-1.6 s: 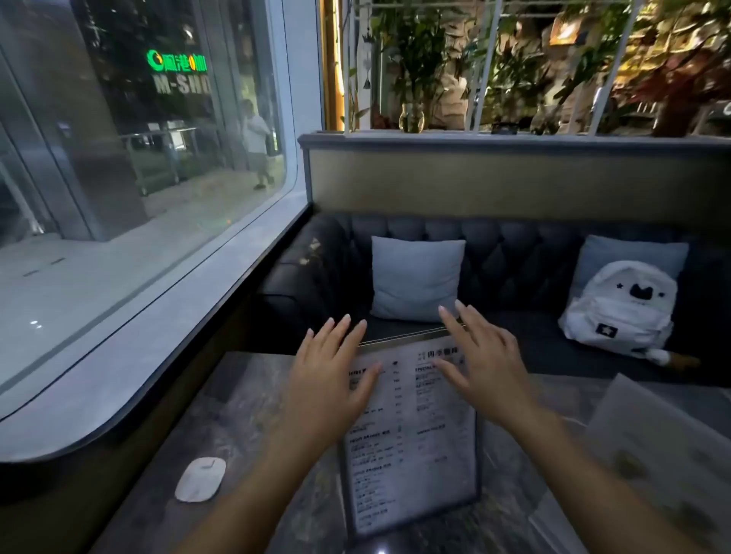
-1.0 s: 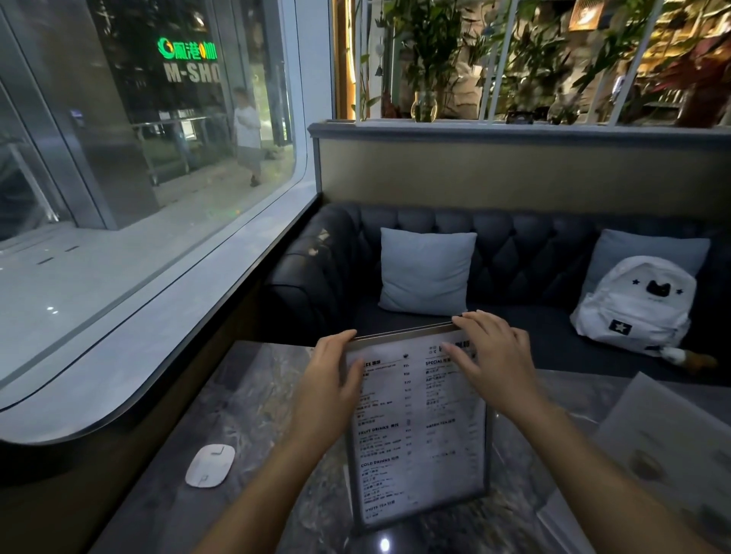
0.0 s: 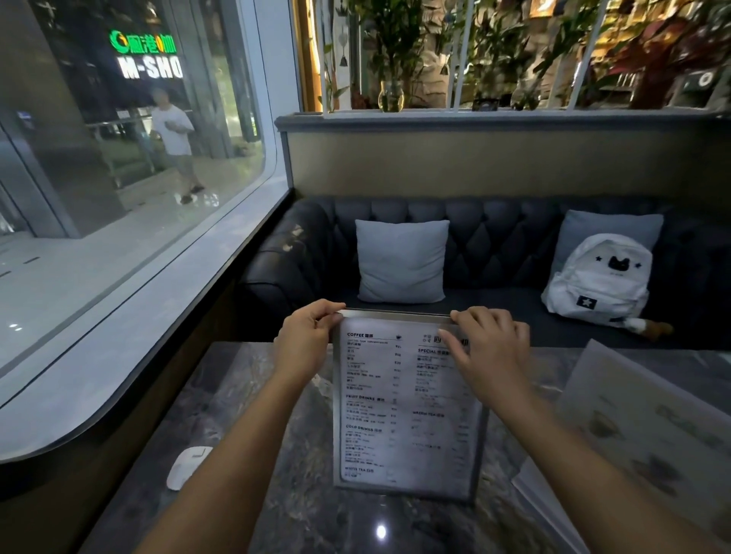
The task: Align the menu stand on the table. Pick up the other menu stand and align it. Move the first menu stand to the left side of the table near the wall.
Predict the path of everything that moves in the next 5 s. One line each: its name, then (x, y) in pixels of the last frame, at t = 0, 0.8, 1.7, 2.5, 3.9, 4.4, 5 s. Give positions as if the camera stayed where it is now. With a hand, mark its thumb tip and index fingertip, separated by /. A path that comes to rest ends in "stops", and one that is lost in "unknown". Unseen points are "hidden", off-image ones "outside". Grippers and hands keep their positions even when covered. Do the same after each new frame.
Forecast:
metal-framed text menu stand: (408, 407) (430, 420) (430, 420) (430, 420) (412, 425) (407, 408) (410, 405)
clear acrylic picture menu stand: (634, 451) (634, 451) (691, 511) (657, 476) (635, 449) stops
left hand: (339, 313)/(348, 306) (529, 326)/(520, 306) (619, 379)/(660, 355) (631, 406)/(658, 368) (384, 324)/(379, 285) (345, 345)/(314, 320) (338, 400)/(343, 401)
right hand: (444, 336)/(455, 322) (631, 368)/(658, 333) outside outside (493, 324)/(497, 298) (478, 349)/(489, 343) (482, 394)/(476, 397)

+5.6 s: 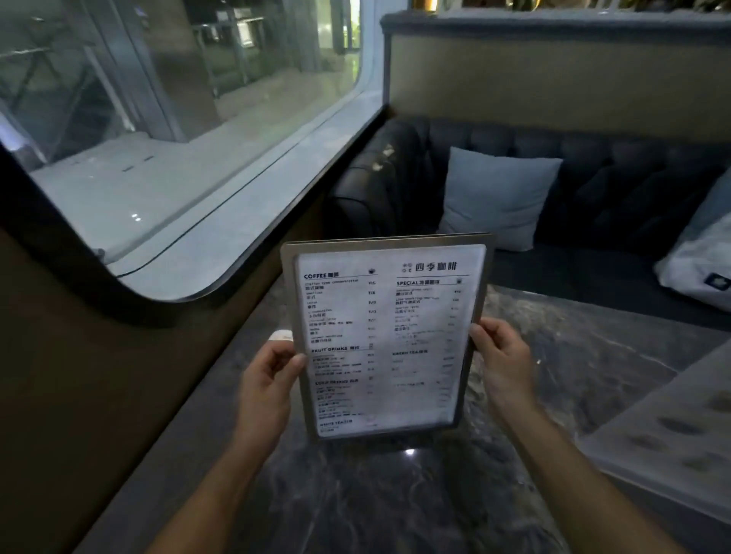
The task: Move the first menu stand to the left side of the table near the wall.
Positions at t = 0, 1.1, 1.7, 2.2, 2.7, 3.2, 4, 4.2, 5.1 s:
metal-framed text menu stand: (384, 343) (155, 491) (165, 484) (156, 494) (166, 486) (136, 459) (109, 441) (103, 458) (103, 458)
left hand: (304, 355)/(310, 357) outside outside outside outside outside outside outside (395, 471)/(380, 433)
right hand: (468, 324)/(463, 330) (224, 401)/(210, 404) (250, 448)/(258, 435) (244, 441)/(252, 439) (266, 449)/(270, 451) (233, 435)/(242, 434) (208, 429)/(221, 429) (226, 430)/(237, 430) (453, 471)/(469, 428)

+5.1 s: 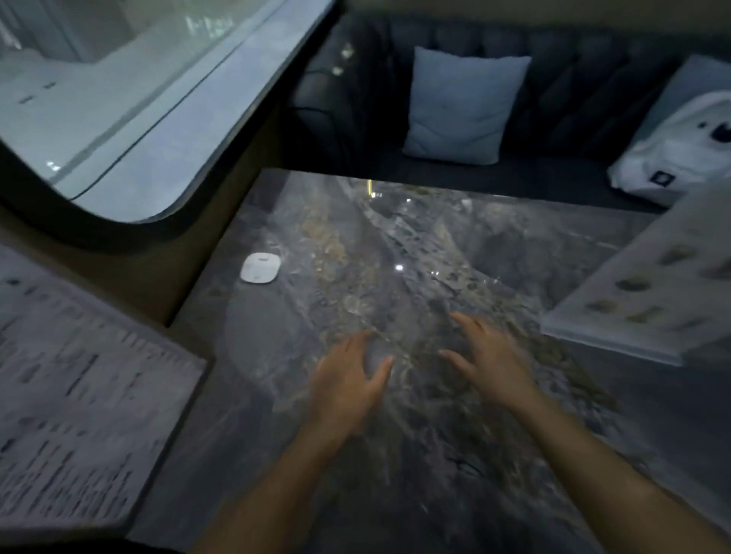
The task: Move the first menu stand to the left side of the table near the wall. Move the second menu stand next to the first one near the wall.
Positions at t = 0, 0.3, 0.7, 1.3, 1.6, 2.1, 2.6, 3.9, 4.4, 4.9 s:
clear acrylic picture menu stand: (657, 286) (657, 286) (657, 286) (660, 280) (656, 278) (559, 243) (392, 231) (206, 235) (168, 232) (159, 225)
left hand: (389, 356)/(371, 329) (488, 353)/(466, 322) (576, 322)/(548, 290) (595, 280)/(592, 280) (596, 267)/(583, 285) (497, 246)/(496, 265) (311, 254)/(321, 266) (68, 233)/(59, 234) (61, 228)/(56, 230) (52, 219)/(49, 212)
right hand: (440, 352)/(452, 315) (565, 364)/(583, 338) (705, 350)/(729, 342) outside outside (643, 250)/(637, 259) (449, 228)/(455, 236) (252, 203)/(265, 209) (192, 184)/(207, 187) (177, 180)/(195, 188)

